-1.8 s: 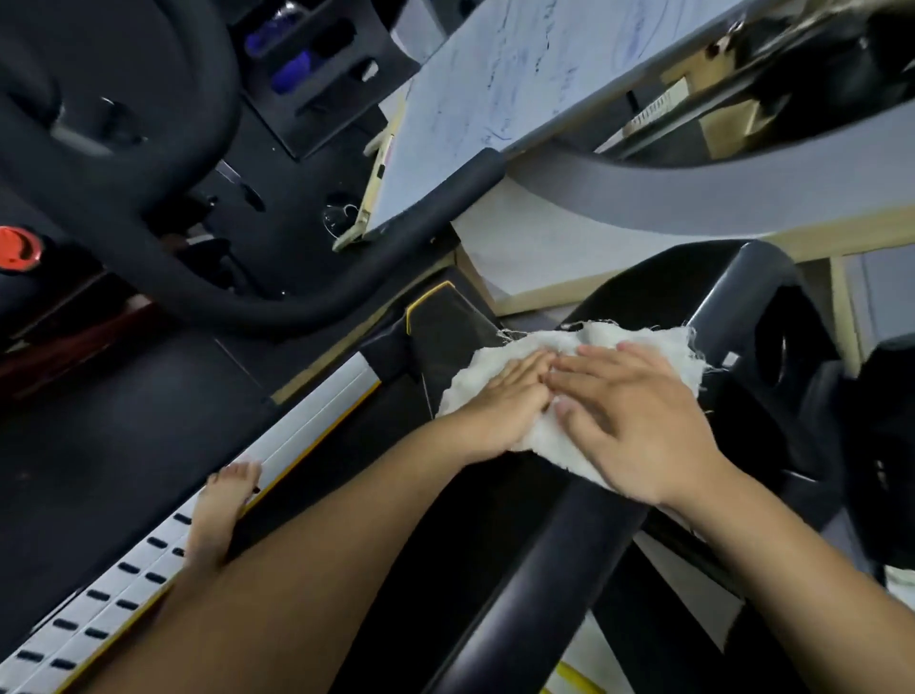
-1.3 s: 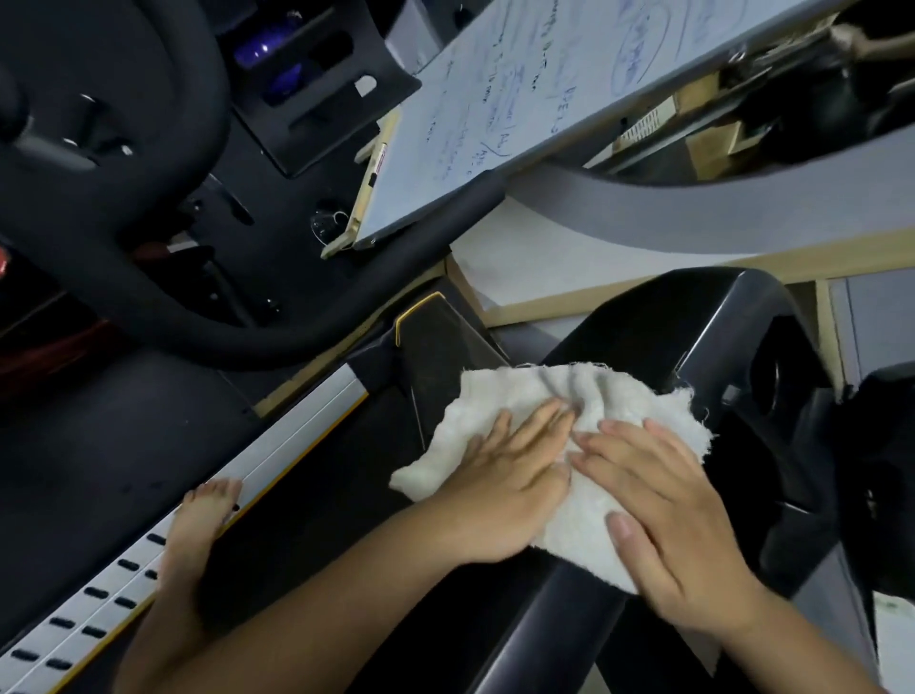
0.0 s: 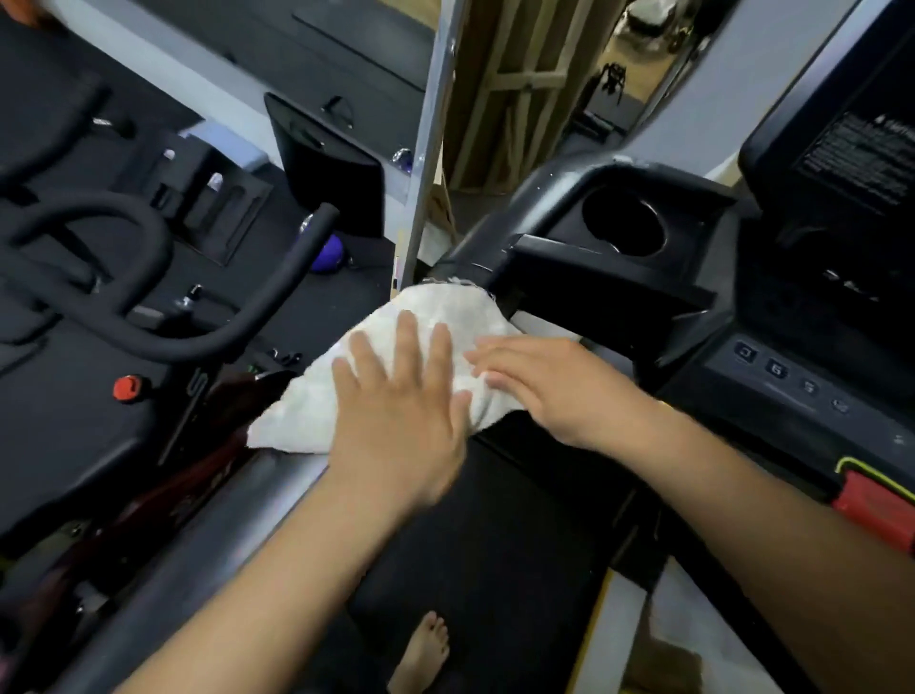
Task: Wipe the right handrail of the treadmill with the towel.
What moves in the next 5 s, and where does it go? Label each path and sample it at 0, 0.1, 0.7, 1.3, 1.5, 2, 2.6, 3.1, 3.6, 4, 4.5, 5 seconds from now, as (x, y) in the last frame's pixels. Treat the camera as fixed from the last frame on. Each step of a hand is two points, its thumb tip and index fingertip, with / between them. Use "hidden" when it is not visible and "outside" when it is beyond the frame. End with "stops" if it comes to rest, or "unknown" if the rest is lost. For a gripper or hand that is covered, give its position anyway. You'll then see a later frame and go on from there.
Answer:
white towel: (400, 369) (446, 388) (497, 422) (492, 407) (567, 409) (565, 410) (546, 409) (404, 340) (391, 372) (373, 385) (337, 426) (339, 413)
left hand: (465, 386)/(433, 322) (529, 424)/(502, 360) (422, 418)/(430, 358) (390, 397)/(389, 335) (364, 450)/(400, 383) (383, 450)/(405, 382) (388, 438)/(393, 365) (304, 409)/(308, 346) (297, 451)/(305, 392) (306, 441)/(283, 379) (251, 435)/(243, 384) (314, 450)/(311, 383)
right hand: (480, 375)/(470, 367) (545, 395)/(539, 393) (478, 426)/(497, 390) (514, 408)/(507, 366) (603, 448)/(572, 371) (554, 453)/(543, 378) (525, 473)/(511, 401) (421, 355)/(403, 317) (409, 414)/(372, 357) (374, 369)/(352, 335) (308, 459)/(320, 402) (341, 425)/(334, 377)

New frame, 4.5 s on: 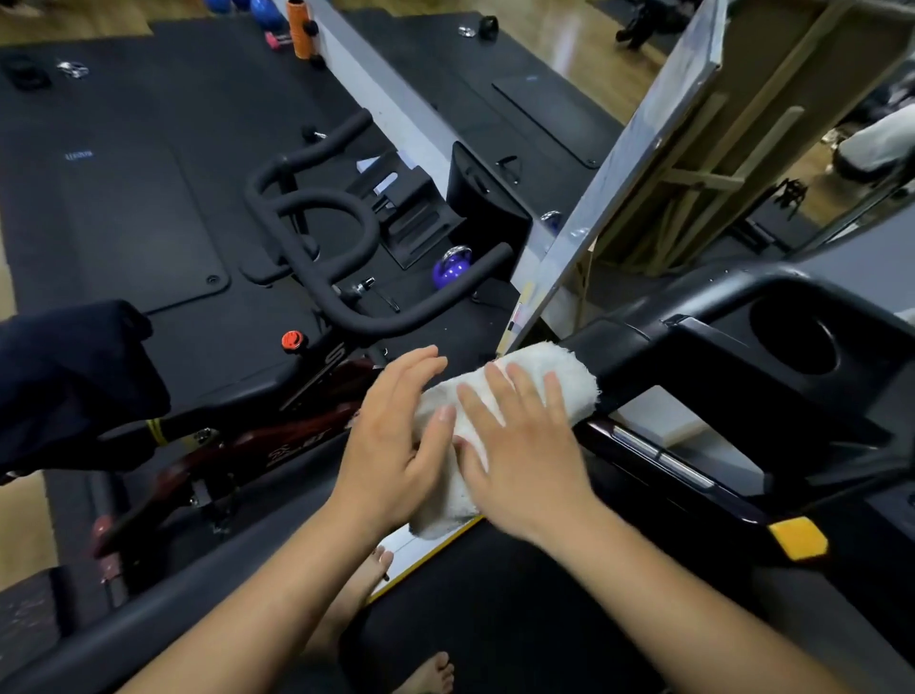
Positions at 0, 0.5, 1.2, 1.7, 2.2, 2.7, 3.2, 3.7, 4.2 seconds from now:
white towel: (493, 422) (497, 413) (525, 382) (539, 357) (556, 352) (589, 333) (646, 315) (658, 299) (678, 294)
left hand: (443, 402)/(442, 363) (481, 433)/(487, 380) (530, 428)/(525, 400) (548, 398)/(542, 338) (552, 371)/(546, 338) (603, 330)/(580, 323) (640, 304)/(632, 317) (673, 315)/(652, 287) (687, 308)/(675, 278)
right hand: (461, 441)/(473, 400) (493, 423)/(491, 383) (544, 367)/(533, 353) (553, 350)/(546, 346) (568, 328)/(559, 340) (580, 302)/(569, 323) (623, 297)/(637, 316) (654, 270)/(641, 290) (664, 265)/(653, 292)

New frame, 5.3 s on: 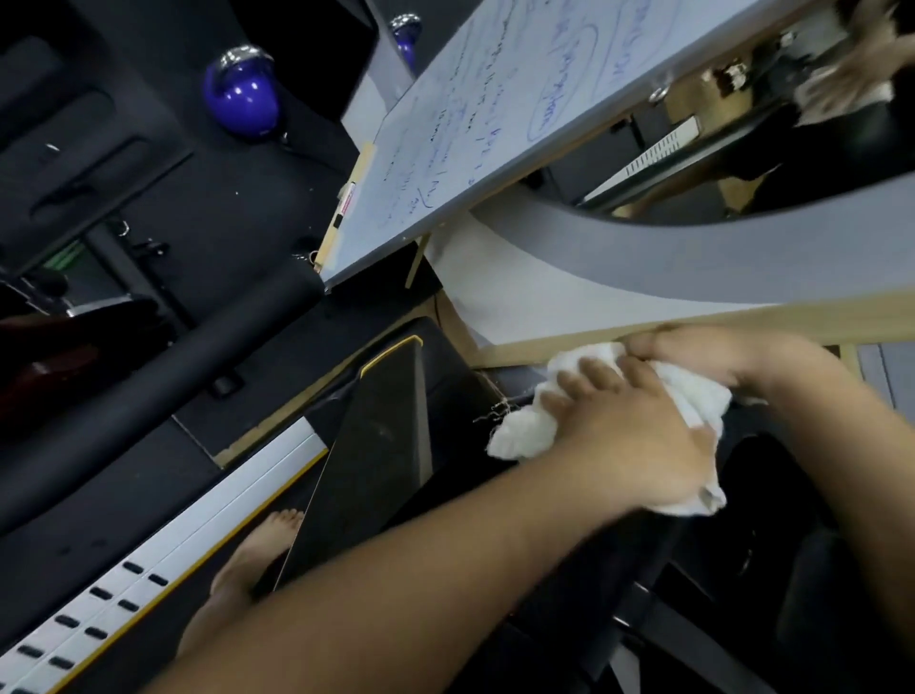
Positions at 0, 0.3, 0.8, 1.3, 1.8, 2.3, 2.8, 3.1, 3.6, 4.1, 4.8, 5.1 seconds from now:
white towel: (622, 422) (623, 436) (669, 392) (697, 394) (731, 415) (740, 439) (769, 438) (743, 431) (680, 412) (647, 411) (586, 413) (552, 463)
left hand: (689, 427)/(609, 339) (691, 451)/(638, 364) (749, 429)/(677, 377) (726, 398)/(712, 364) (745, 434)/(770, 382) (745, 484)/(781, 417) (776, 469)/(813, 442) (762, 469)/(758, 403) (735, 452)/(747, 366) (715, 433)/(662, 352) (601, 416)/(569, 396) (522, 496)/(519, 451)
right hand: (625, 350)/(628, 382) (656, 375)/(640, 386) (678, 359)/(671, 351) (740, 386)/(721, 373) (805, 413)/(765, 413) (799, 425)/(774, 376) (862, 447)/(814, 423) (781, 364)/(719, 350) (727, 351)/(695, 367) (673, 333)/(650, 349) (564, 372)/(571, 385) (508, 435)/(487, 426)

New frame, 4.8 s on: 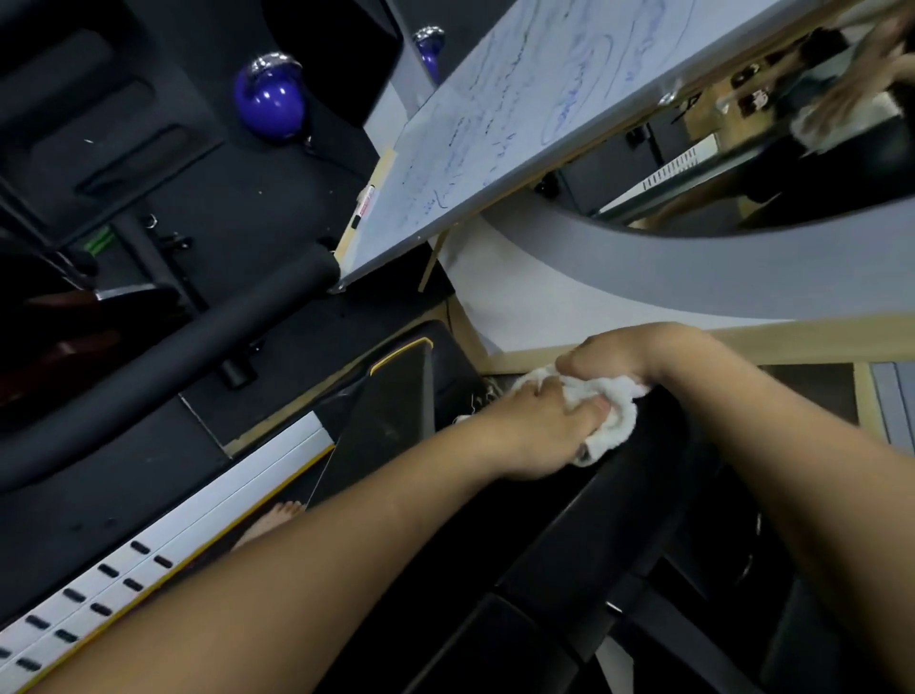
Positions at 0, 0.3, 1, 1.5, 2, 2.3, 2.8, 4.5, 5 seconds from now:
white towel: (586, 408) (548, 450) (685, 388) (761, 433) (744, 430) (736, 426) (711, 478) (610, 443) (714, 407)
left hand: (599, 408)/(569, 391) (517, 478)/(516, 438) (732, 404)/(668, 358) (769, 433)/(783, 398) (765, 443)/(789, 390) (754, 426)/(776, 383) (673, 532)/(705, 440) unknown
right hand: (566, 367)/(573, 382) (507, 422)/(488, 416) (717, 364)/(709, 402) (813, 447)/(784, 440) (805, 418)/(756, 412) (798, 402)/(746, 398) (680, 439)/(726, 380) (570, 372)/(566, 376) (764, 372)/(735, 397)

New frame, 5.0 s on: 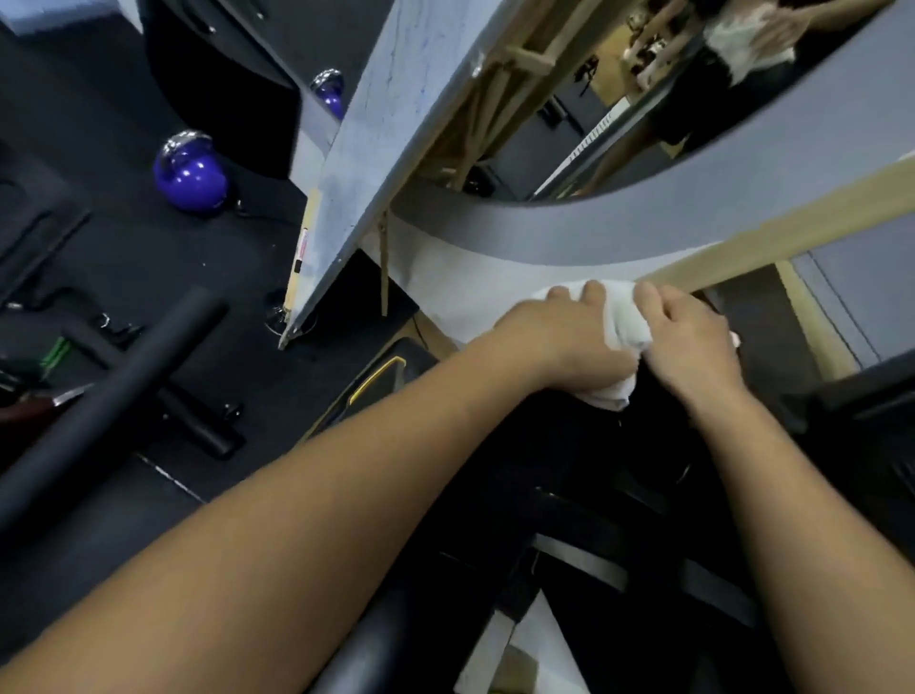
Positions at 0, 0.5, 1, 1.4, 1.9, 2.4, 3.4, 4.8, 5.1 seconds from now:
white towel: (615, 332) (673, 365) (670, 469) (664, 477) (679, 482) (645, 425) (595, 424) (633, 455) (616, 452)
left hand: (633, 348)/(592, 283) (683, 409)/(694, 355) (706, 543)/(665, 473) (703, 559)/(660, 494) (711, 558)/(665, 505) (688, 493)/(647, 421) (620, 437)/(650, 399) (648, 430)/(650, 384) (673, 443)/(644, 378)
right hand: (646, 287)/(636, 319) (716, 425)/(734, 371) (715, 509)/(690, 472) (702, 523)/(672, 482) (726, 526)/(705, 515) (700, 438)/(682, 422) (642, 459)/(618, 450) (619, 491)/(625, 483) (614, 506)/(594, 434)

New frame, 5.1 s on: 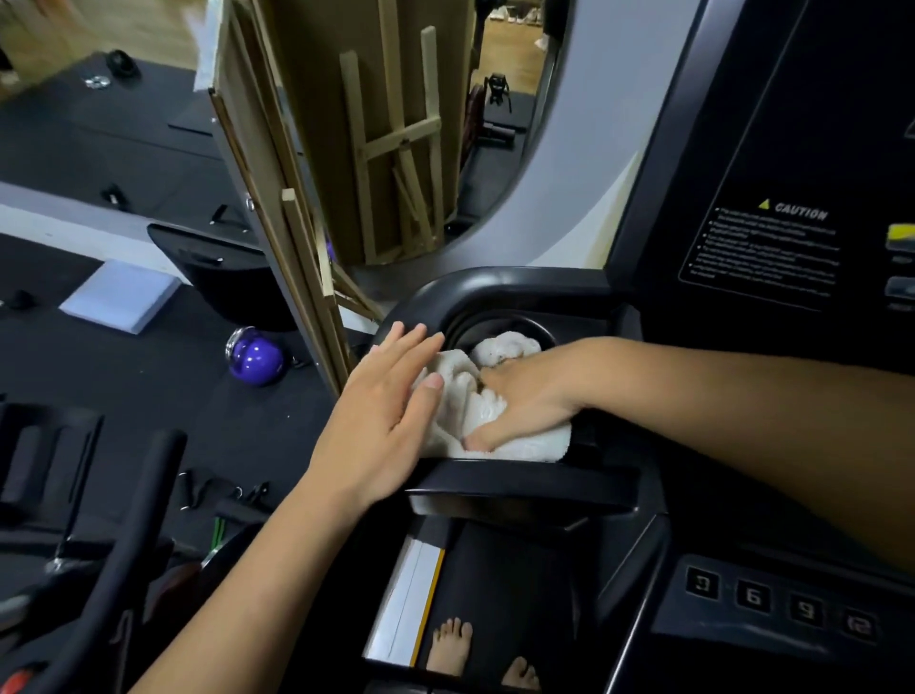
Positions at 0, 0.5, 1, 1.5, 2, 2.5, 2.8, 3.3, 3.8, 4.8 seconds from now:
white towel: (483, 403) (474, 404) (482, 408) (477, 402) (497, 407) (417, 450) (522, 500) (477, 462) (475, 457) (590, 455)
left hand: (432, 375)/(439, 334) (418, 380)/(431, 338) (418, 385)/(432, 343) (408, 380)/(431, 344) (452, 434)/(446, 362) (337, 397)/(375, 342) (345, 395)/(381, 347) (360, 394)/(399, 351) (363, 399)/(398, 357) (385, 416)/(393, 369)
right hand: (466, 450)/(483, 397) (457, 435)/(498, 445) (454, 455)/(492, 402) (485, 429)/(471, 388) (484, 427)/(495, 423) (426, 526)/(389, 474) (535, 583)/(500, 533) (428, 512)/(415, 454) (423, 524)/(422, 484) (571, 433)/(595, 420)

